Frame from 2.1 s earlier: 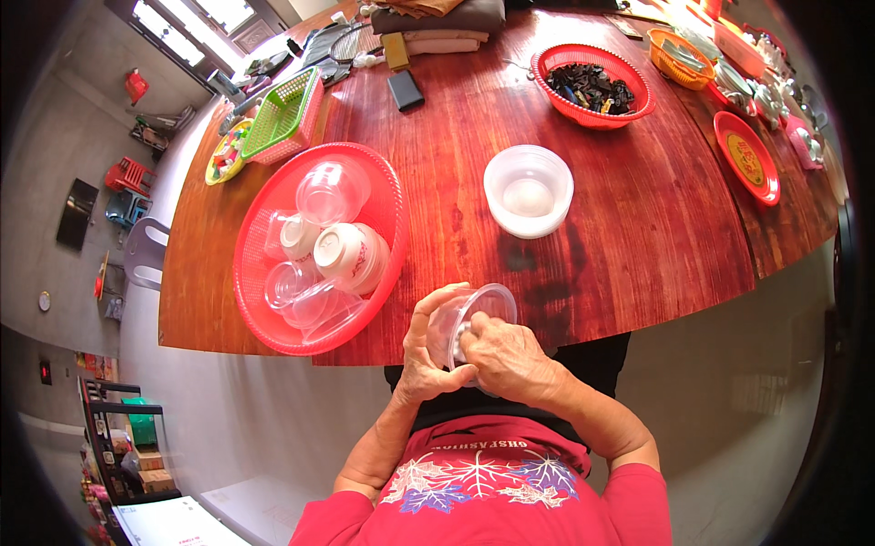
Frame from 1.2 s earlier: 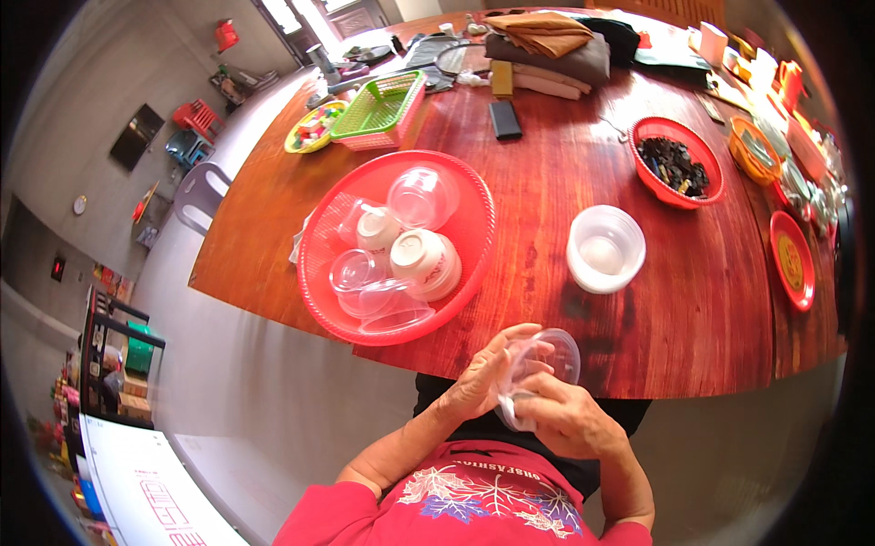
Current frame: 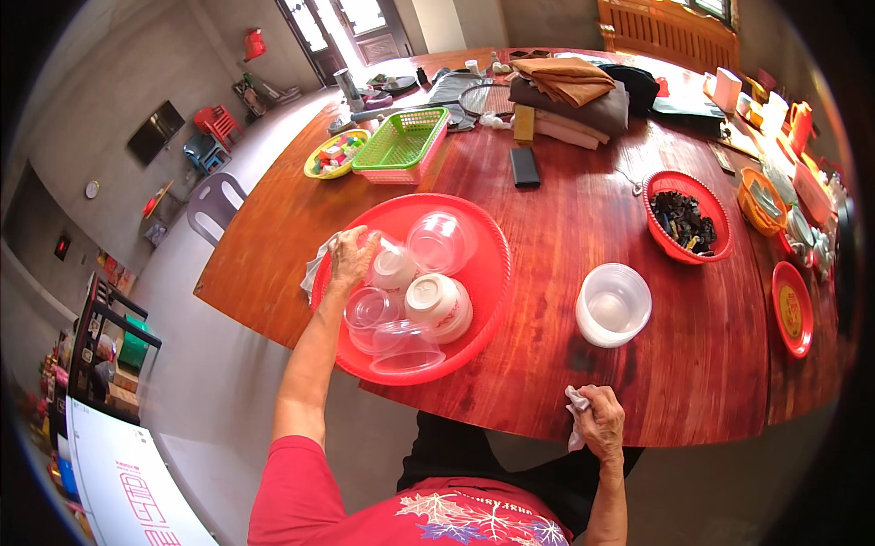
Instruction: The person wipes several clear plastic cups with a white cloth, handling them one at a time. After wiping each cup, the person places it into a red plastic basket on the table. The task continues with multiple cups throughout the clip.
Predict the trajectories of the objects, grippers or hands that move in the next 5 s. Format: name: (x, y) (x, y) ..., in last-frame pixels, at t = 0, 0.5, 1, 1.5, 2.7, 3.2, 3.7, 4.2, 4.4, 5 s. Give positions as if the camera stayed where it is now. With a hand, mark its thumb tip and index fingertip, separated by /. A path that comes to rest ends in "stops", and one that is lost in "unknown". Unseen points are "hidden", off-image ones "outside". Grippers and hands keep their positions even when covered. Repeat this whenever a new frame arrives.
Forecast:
clear plastic cup: (615, 302) (615, 302) (610, 298) (610, 293) (543, 383) (536, 398) (536, 387) (536, 395) (530, 387) (529, 401)
white cloth: (576, 409) (574, 408) (570, 406) (568, 403) (547, 363) (533, 386) (517, 403) (559, 380) (535, 414) (557, 411)
left hand: (382, 238)/(362, 229) (557, 311)/(566, 276) (600, 337)/(597, 327) (604, 315)/(604, 306) (536, 412)/(547, 396) (533, 433)/(546, 408) (530, 418)/(543, 397) (528, 427)/(540, 392) (522, 410)/(534, 374) (514, 406)/(534, 373)
right hand: (580, 406)/(582, 392) (582, 407)/(581, 393) (576, 406)/(577, 391) (575, 404)/(577, 391) (552, 373)/(552, 356) (537, 400)/(538, 379) (522, 429)/(522, 403) (551, 401)/(551, 376) (527, 429)/(527, 408) (548, 426)/(548, 400)

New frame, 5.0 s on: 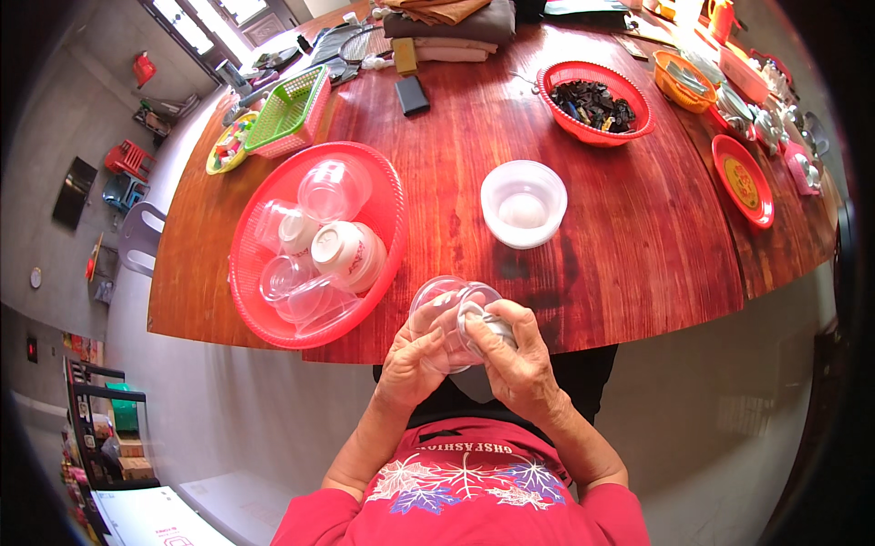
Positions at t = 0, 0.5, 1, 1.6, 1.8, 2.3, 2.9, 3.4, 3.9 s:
clear plastic cup: (454, 324) (450, 319) (447, 319) (460, 308) (476, 313) (476, 309) (474, 305) (489, 312) (477, 320)
white cloth: (489, 328) (495, 326) (501, 318) (476, 336) (483, 324) (467, 317) (466, 307) (486, 281) (469, 299)
left hand: (441, 333)/(454, 293) (433, 322)/(444, 287) (432, 320)/(443, 285) (471, 338)/(476, 301) (482, 353)/(490, 318) (488, 346)/(484, 296) (489, 339)/(484, 289) (498, 353)/(509, 320) (495, 356)/(494, 318)
right hand: (488, 346)/(472, 318) (491, 347)/(483, 321) (497, 336)/(494, 308) (475, 355)/(460, 329) (486, 335)/(476, 308) (476, 344)/(459, 323) (471, 338)/(455, 310) (494, 285)/(485, 272) (485, 316)/(475, 296)

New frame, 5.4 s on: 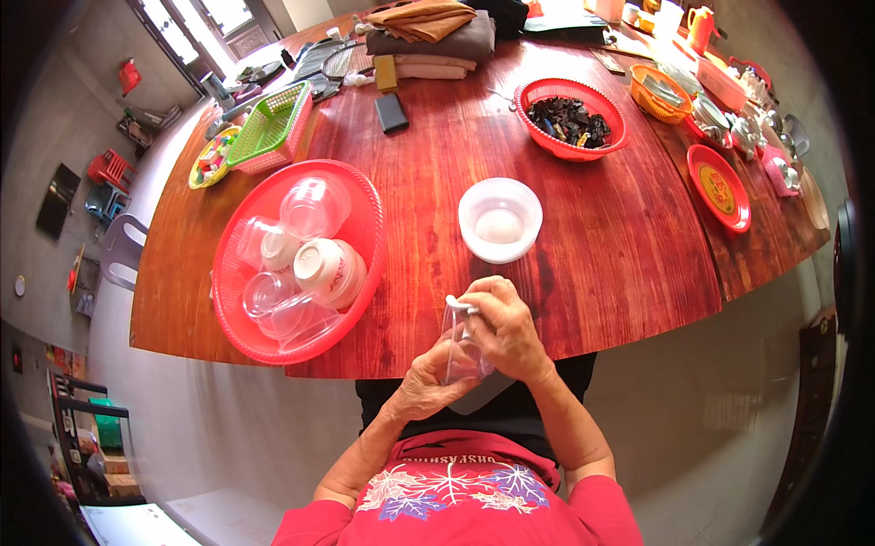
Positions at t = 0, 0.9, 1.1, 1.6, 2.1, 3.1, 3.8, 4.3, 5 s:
clear plastic cup: (469, 343) (466, 342) (460, 343) (463, 346) (471, 350) (440, 328) (448, 327) (443, 325) (428, 325)
white cloth: (462, 307) (458, 301) (445, 310) (474, 296) (470, 312) (477, 294) (489, 298) (449, 341) (463, 356)
left hand: (476, 384)/(477, 358) (480, 391)/(477, 378) (477, 383)/(479, 362) (477, 395)/(477, 378) (488, 389)/(492, 381) (412, 350)/(429, 351) (393, 321)/(419, 305) (395, 324)/(418, 307) (376, 326)/(392, 305)
right hand: (472, 315)/(462, 298) (469, 306)/(456, 296) (460, 325)/(445, 302) (481, 306)/(470, 288) (479, 311)/(467, 302) (485, 294)/(464, 283) (498, 292)/(501, 267) (457, 364)/(449, 342) (480, 362)/(471, 341)

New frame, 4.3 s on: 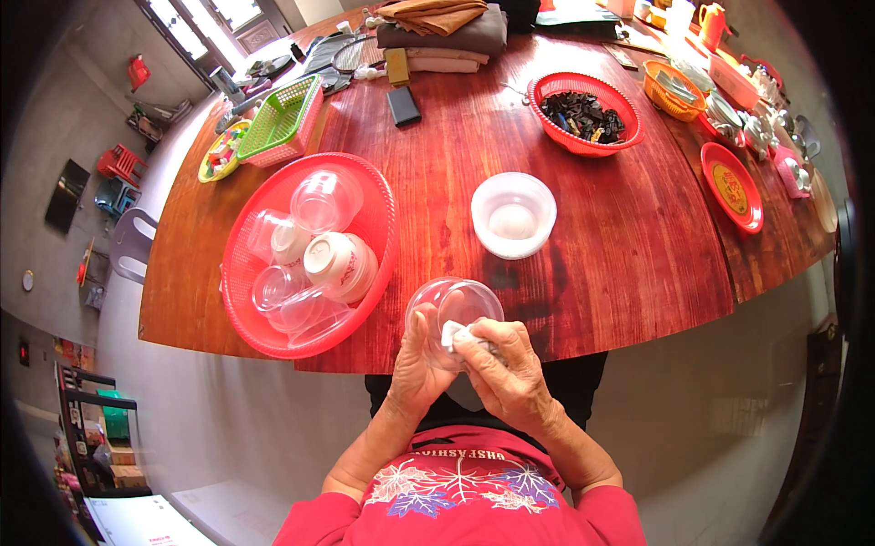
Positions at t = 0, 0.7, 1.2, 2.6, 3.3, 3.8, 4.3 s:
clear plastic cup: (454, 321) (439, 320) (440, 322) (465, 311) (472, 325) (466, 321) (478, 337)
white cloth: (461, 337) (474, 353) (479, 331) (459, 343) (508, 340) (493, 323) (514, 308)
left hand: (406, 318)/(430, 302) (386, 320)/(403, 299) (382, 321)/(407, 294) (446, 330)/(475, 306) (489, 367)/(500, 352) (460, 359)/(430, 284) (447, 346)/(460, 302)
right hand: (468, 360)/(460, 338) (491, 359)/(483, 337) (477, 354)/(483, 323) (469, 336)/(461, 323) (504, 324)/(506, 300) (494, 327)/(490, 308) (533, 290)/(563, 259)

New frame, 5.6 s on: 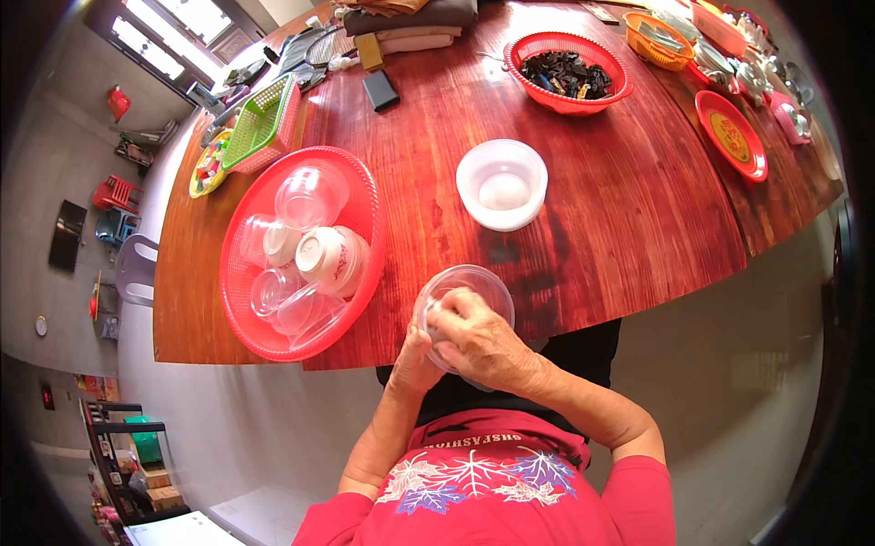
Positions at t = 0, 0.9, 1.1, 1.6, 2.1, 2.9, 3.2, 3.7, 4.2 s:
clear plastic cup: (463, 315) (460, 329) (454, 327) (458, 319) (451, 323) (455, 329) (460, 330) (456, 333) (453, 327)
white cloth: (437, 325) (426, 343) (448, 343) (441, 346) (444, 357) (424, 356) (479, 307) (469, 279) (445, 296)
left hand: (422, 337)/(458, 293) (431, 347)/(443, 279) (430, 334)/(438, 276) (429, 321)/(442, 275) (405, 326)/(442, 280) (406, 305)/(446, 280) (402, 302)/(459, 291) (401, 304)/(456, 290) (391, 310)/(448, 279)
right hand: (444, 341)/(436, 322) (448, 372)/(428, 356) (468, 364)/(457, 345) (458, 371)/(438, 350) (459, 376)/(435, 362) (449, 371)/(431, 361) (479, 335)/(477, 307) (472, 316)/(467, 282) (452, 312)/(446, 287)

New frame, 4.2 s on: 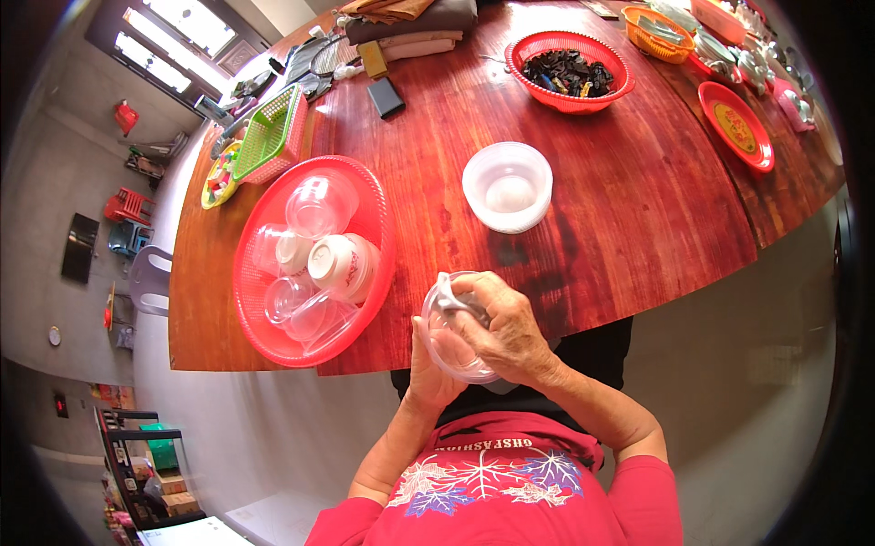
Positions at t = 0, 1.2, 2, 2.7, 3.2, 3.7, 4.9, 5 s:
clear plastic cup: (462, 329) (463, 332) (474, 334) (473, 335) (463, 334) (433, 323) (466, 341) (463, 340)
white cloth: (453, 299) (452, 335) (481, 312) (443, 318) (442, 333) (494, 352) (443, 365) (468, 307)
left hand: (400, 314)/(456, 282) (400, 306)/(464, 290) (414, 306)/(470, 291) (398, 319)/(467, 294) (402, 308)/(466, 293) (372, 305)/(429, 284) (398, 323)/(463, 296) (393, 319)/(459, 295)
right hand: (460, 315)/(453, 290) (484, 357)/(467, 349) (493, 332)/(478, 308) (454, 341)/(448, 314) (468, 353)/(446, 334) (512, 364)/(495, 345) (468, 373)/(456, 356) (475, 342)/(467, 315)

